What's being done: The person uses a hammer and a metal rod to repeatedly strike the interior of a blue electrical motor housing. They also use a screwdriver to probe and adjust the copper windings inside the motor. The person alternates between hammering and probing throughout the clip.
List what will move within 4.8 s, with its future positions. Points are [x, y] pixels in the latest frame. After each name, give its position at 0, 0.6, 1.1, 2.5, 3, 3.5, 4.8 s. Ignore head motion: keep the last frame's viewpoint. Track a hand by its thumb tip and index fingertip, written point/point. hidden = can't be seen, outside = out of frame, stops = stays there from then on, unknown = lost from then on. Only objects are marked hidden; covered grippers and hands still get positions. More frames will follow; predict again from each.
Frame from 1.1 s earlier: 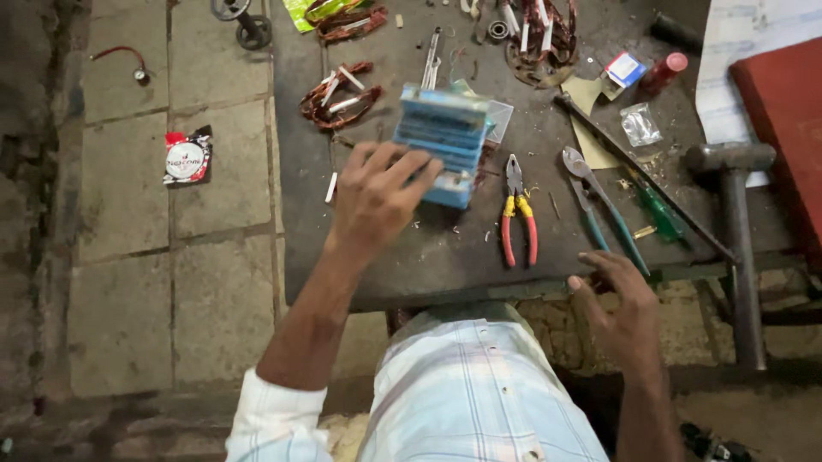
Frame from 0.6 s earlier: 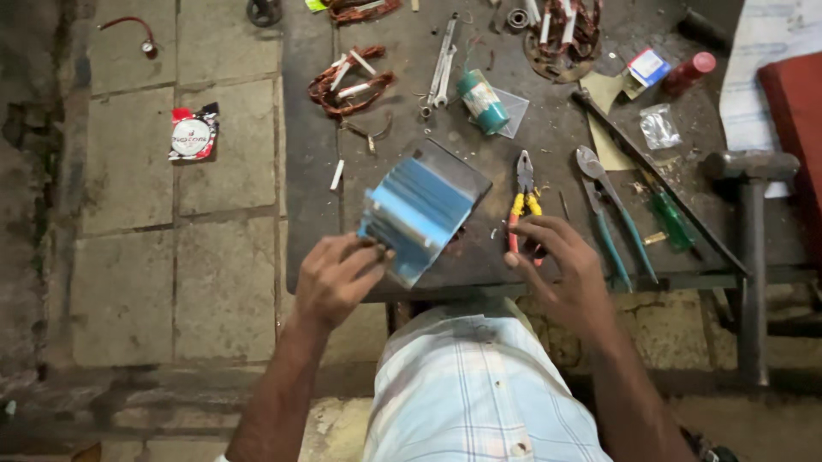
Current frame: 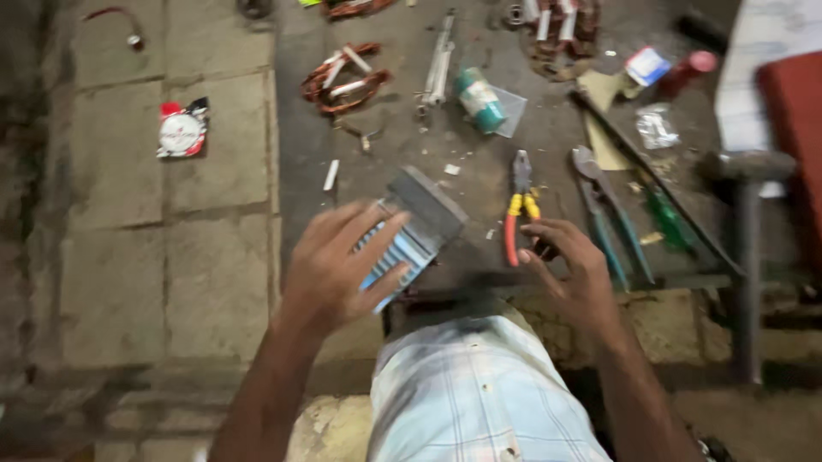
blue finned motor housing: [401, 241] [388, 241] [399, 225] [419, 172] [427, 168] [436, 165] [451, 167]
green-handled screwdriver: [655, 199] [655, 199] [643, 192] [471, 229] [471, 225] [486, 225] [496, 232]
left hand: [396, 271]/[394, 227] [355, 161]/[333, 171] [434, 284]/[416, 211] [419, 151]/[380, 132] unknown
right hand: [521, 256]/[527, 228] [670, 270]/[695, 260] [660, 232]/[668, 234] [529, 271]/[501, 227] [525, 259]/[502, 223] [521, 255]/[520, 219] [538, 266]/[539, 228]

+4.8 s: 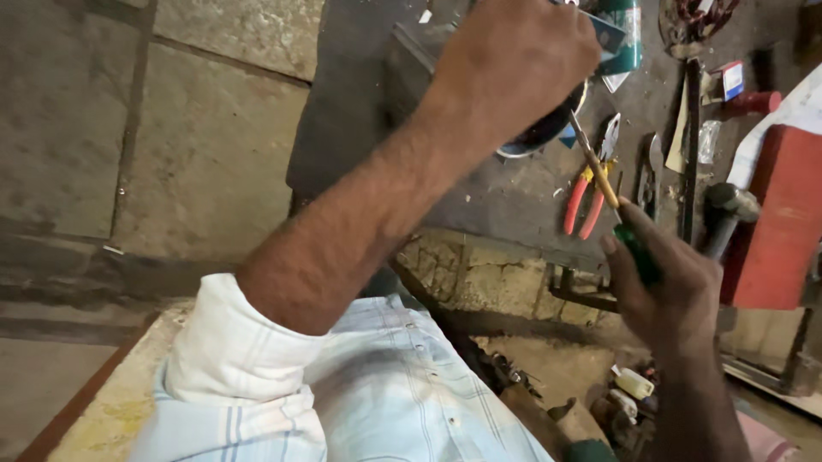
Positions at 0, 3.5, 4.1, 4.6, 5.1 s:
blue finned motor housing: [542, 96] [496, 114] [494, 127] hidden hidden
green-handled screwdriver: [611, 199] [519, 216] [519, 226] [528, 229] [521, 219]
left hand: [541, 40]/[535, 36] [551, 95]/[515, 42] [542, 114]/[510, 52] unknown
right hand: [612, 244]/[632, 207] [511, 244]/[527, 209] [529, 238]/[513, 206] [516, 270]/[544, 219] [517, 264]/[530, 211]

